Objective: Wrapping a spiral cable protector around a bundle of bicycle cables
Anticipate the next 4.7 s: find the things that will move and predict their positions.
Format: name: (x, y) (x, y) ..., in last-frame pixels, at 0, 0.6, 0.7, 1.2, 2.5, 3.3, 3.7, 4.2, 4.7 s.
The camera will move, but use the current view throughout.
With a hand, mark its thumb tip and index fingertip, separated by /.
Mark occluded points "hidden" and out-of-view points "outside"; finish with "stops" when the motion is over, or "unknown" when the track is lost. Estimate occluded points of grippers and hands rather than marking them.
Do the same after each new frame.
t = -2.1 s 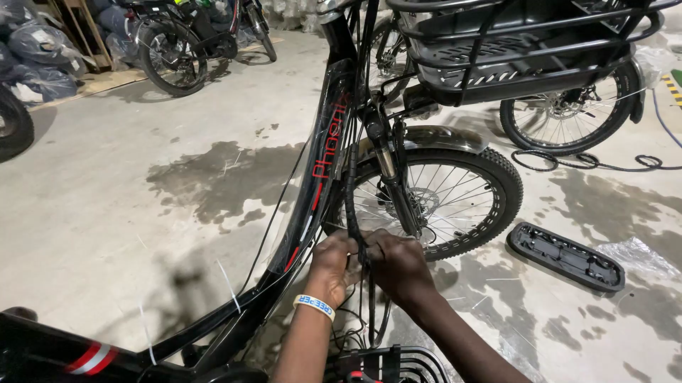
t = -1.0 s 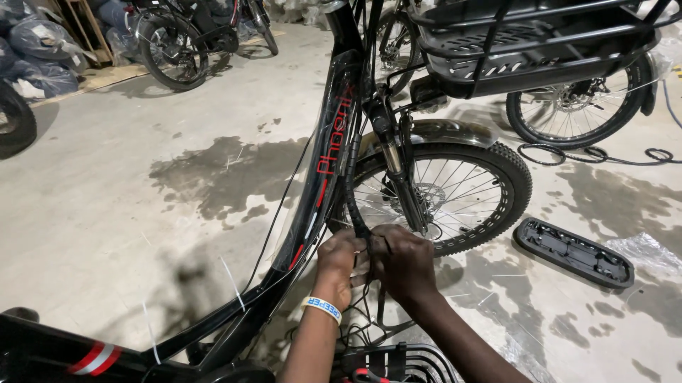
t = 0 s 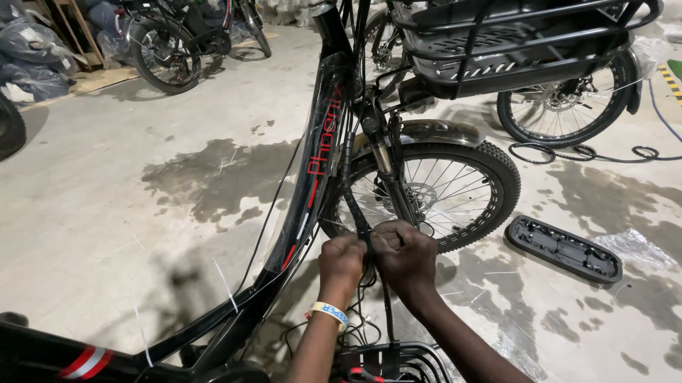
black spiral cable wrap: (358, 218) (366, 218) (367, 217) (373, 219) (357, 220) (361, 220) (371, 223) (378, 221) (367, 219)
bundle of black bicycle cables: (367, 279) (371, 268) (374, 266) (375, 261) (365, 284) (371, 280) (376, 271) (375, 268) (362, 285)
left hand: (362, 248)/(363, 243) (359, 242)/(365, 244) (359, 240)/(365, 243) (363, 244)/(366, 237) (362, 244)/(364, 239) (362, 240)/(371, 236) (368, 251)/(369, 266) (359, 250)/(368, 243) (353, 242)/(363, 234)
right hand: (375, 235)/(377, 234) (368, 249)/(377, 239) (369, 248)/(375, 241) (374, 251)/(373, 250) (374, 259)/(383, 253) (372, 247)/(380, 250) (375, 252)/(380, 249) (377, 252)/(377, 252) (375, 253)/(373, 256)

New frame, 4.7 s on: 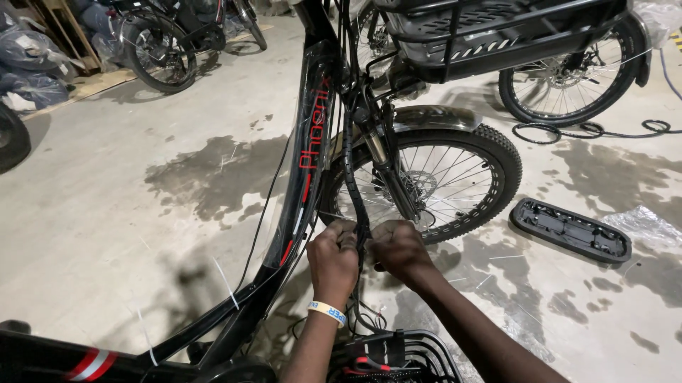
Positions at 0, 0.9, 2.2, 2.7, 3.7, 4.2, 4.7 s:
black spiral cable wrap: (360, 211) (345, 219) (343, 221) (339, 221) (364, 219) (345, 221) (345, 224)
bundle of black bicycle cables: (358, 277) (361, 289) (358, 284) (358, 284) (365, 263) (359, 264) (359, 286)
left hand: (347, 234)/(357, 226) (345, 248)/(349, 242) (350, 251)/(352, 241) (349, 256)/(354, 250) (350, 255)/(357, 239) (341, 241)/(346, 229) (338, 258)/(345, 244)
right hand: (370, 244)/(369, 247) (359, 273)/(365, 259) (363, 245)/(359, 250) (354, 248)/(356, 246) (364, 254)/(366, 247) (363, 256)/(361, 258) (363, 268)/(360, 247)

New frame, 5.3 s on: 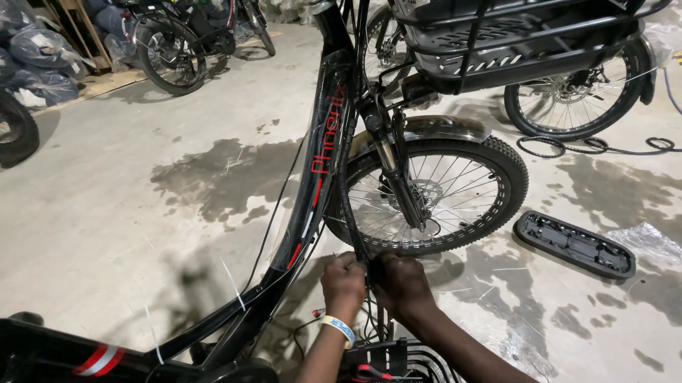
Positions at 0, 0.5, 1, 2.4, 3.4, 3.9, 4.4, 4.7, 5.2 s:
black spiral cable wrap: (355, 236) (353, 238) (353, 237) (348, 234) (356, 226) (351, 234) (352, 233) (352, 228) (376, 225)
bundle of black bicycle cables: (370, 300) (371, 302) (372, 301) (371, 283) (378, 295) (374, 302) (379, 302) (382, 289) (385, 278)
left hand: (354, 271)/(362, 274) (358, 274)/(363, 266) (356, 277)/(363, 278) (359, 258)/(371, 249) (364, 255)/(363, 265) (368, 262)/(375, 249) (367, 262)/(382, 252) (363, 247)/(369, 246) (372, 252)/(376, 246)
right hand: (383, 282)/(380, 270) (373, 276)/(376, 259) (380, 274)/(381, 264) (369, 259)/(364, 252) (378, 256)/(381, 262) (382, 264)/(380, 262) (373, 252)/(378, 255) (377, 250)/(378, 245) (387, 255)/(385, 252)

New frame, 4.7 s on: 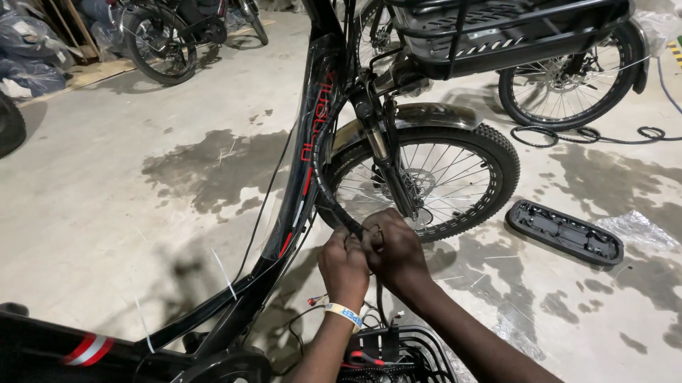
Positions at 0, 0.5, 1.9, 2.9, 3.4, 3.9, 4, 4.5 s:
black spiral cable wrap: (342, 216) (367, 213) (333, 216) (345, 229) stops
bundle of black bicycle cables: (372, 277) (375, 265) (362, 283) (363, 293) (366, 294) stops
left hand: (352, 235)/(359, 234) (361, 239)/(366, 234) (349, 243)/(358, 227) (355, 261)/(356, 256) (361, 265)/(356, 250) (346, 264)/(360, 261) (353, 267)/(357, 260) (359, 268)/(362, 264)
right hand: (367, 238)/(368, 233) (378, 243)/(376, 240) (367, 251)/(371, 255) (379, 253)/(371, 246) (377, 256)/(380, 255) (370, 270)/(366, 267) (372, 267)/(369, 263) (384, 265)/(373, 260)

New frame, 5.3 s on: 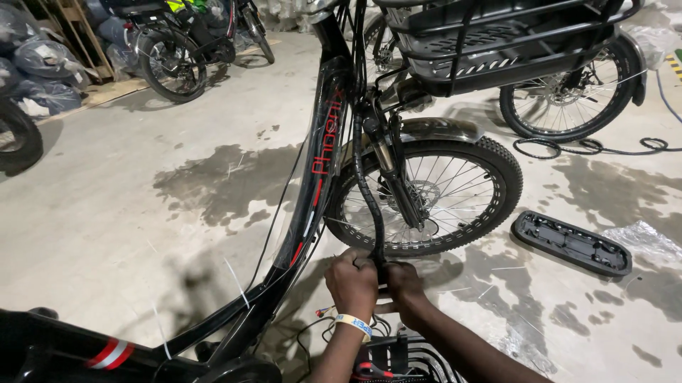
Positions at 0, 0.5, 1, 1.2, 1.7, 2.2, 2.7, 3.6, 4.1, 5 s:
black spiral cable wrap: (379, 234) (364, 242) (353, 246) (349, 239) (344, 234) (339, 233) (339, 230) (350, 225) (348, 226) (345, 234)
bundle of black bicycle cables: (380, 287) (374, 305) (373, 316) (373, 314) (375, 302) (373, 300) (376, 303) (381, 294) (378, 295) (368, 299)
left hand: (363, 267)/(370, 256) (369, 272)/(373, 267) (354, 279)/(361, 270) (353, 269)/(361, 267) (356, 260)/(363, 264) (352, 259)/(367, 249) (353, 259)/(356, 263) (369, 256)/(365, 247) (361, 255)/(361, 254) (348, 258)/(352, 267)
right hand: (382, 269)/(368, 270) (384, 277)/(381, 280) (370, 280)/(369, 283) (373, 274)/(371, 276) (370, 257)/(369, 265) (364, 259)/(372, 266) (363, 257)/(369, 271) (372, 260)/(374, 268) (375, 257)/(370, 252) (372, 263)/(370, 265)

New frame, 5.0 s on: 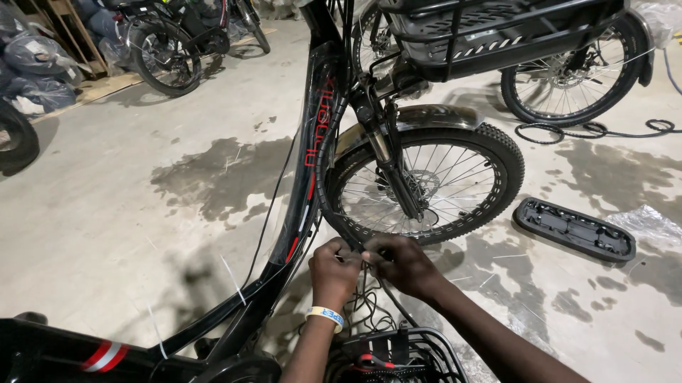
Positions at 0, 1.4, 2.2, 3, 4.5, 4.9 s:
black spiral cable wrap: (340, 228) (355, 220) (347, 229) (344, 237) stops
left hand: (343, 252)/(347, 261) (354, 246)/(361, 245) (364, 261)/(367, 259) (362, 270)/(363, 268) (362, 266)/(368, 251) (358, 262)/(371, 258)
right hand: (368, 256)/(366, 258) (376, 252)/(371, 246) (374, 274)/(378, 260) (387, 279)/(373, 271) (376, 279)/(364, 272) (367, 271)/(370, 274)

